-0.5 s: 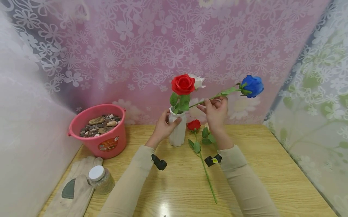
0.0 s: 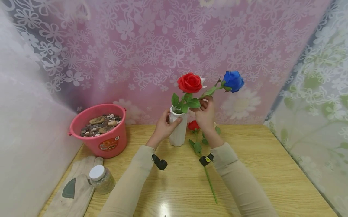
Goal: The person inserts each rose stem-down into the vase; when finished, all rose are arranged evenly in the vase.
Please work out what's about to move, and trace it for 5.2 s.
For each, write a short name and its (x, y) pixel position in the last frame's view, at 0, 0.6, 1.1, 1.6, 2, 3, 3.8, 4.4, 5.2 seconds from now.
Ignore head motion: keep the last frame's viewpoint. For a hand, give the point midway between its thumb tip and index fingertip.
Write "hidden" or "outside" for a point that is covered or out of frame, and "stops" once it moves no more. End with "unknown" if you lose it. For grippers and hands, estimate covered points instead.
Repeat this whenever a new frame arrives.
blue rose: (215, 89) (207, 92) (202, 85) (205, 86) (205, 88) (196, 97) stops
peach rose: (217, 131) (217, 131) (217, 131) (217, 131) (217, 131) (217, 131) (217, 131) (217, 131) (218, 145)
right hand: (199, 101) (190, 105) (189, 106) (196, 99) (198, 97) (189, 108) (214, 118) (222, 130) (223, 143)

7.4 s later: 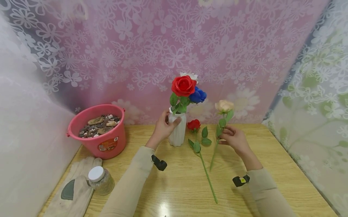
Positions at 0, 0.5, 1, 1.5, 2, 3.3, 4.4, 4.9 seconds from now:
peach rose: (219, 131) (223, 118) (231, 106) (238, 100) (233, 98) (204, 94) (201, 89) (200, 90)
right hand: (224, 129) (228, 119) (231, 110) (232, 101) (227, 97) (196, 100) (193, 101) (190, 100)

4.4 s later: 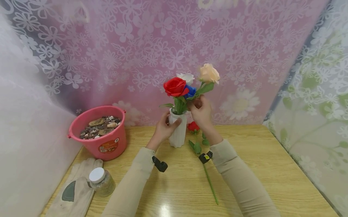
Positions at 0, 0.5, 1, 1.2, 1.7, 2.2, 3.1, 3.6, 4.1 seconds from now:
peach rose: (201, 90) (199, 91) (199, 91) (198, 91) (198, 91) (198, 91) (198, 90) (198, 92) (194, 92)
right hand: (193, 102) (190, 101) (191, 104) (189, 102) (189, 102) (187, 104) (188, 103) (188, 102) (185, 105)

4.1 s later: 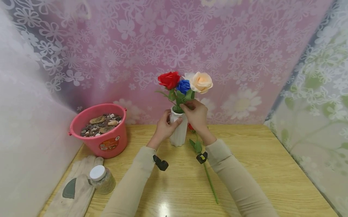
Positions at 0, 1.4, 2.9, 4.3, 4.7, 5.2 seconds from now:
peach rose: (196, 91) (193, 87) (203, 89) (199, 87) (204, 86) (205, 88)
right hand: (186, 104) (192, 100) (195, 99) (191, 95) (195, 99) (196, 96)

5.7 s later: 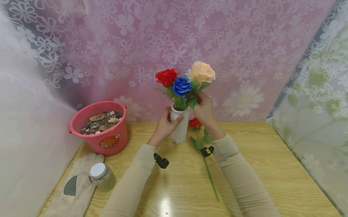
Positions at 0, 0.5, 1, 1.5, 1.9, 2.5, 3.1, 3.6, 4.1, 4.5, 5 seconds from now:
peach rose: (198, 84) (195, 88) (192, 91) (194, 89) stops
long-stemmed red rose: (201, 150) (201, 150) (201, 150) (201, 150) (201, 150) (201, 150) (201, 150) (202, 152) (204, 151) (207, 151) (215, 133)
right hand: (192, 95) (191, 103) (189, 108) (192, 101) (192, 104) (206, 121) (208, 148) (206, 155) (209, 154) (210, 151) (217, 135)

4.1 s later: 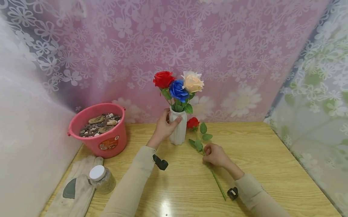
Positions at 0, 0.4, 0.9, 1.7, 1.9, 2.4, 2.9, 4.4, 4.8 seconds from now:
long-stemmed red rose: (203, 152) (206, 151) (213, 133) (245, 102) (252, 98) (252, 92) (241, 82) (218, 73) (208, 82)
right hand: (208, 155) (209, 151) (215, 135) (233, 107) (237, 100) (235, 93) (219, 86) (201, 91) (193, 101)

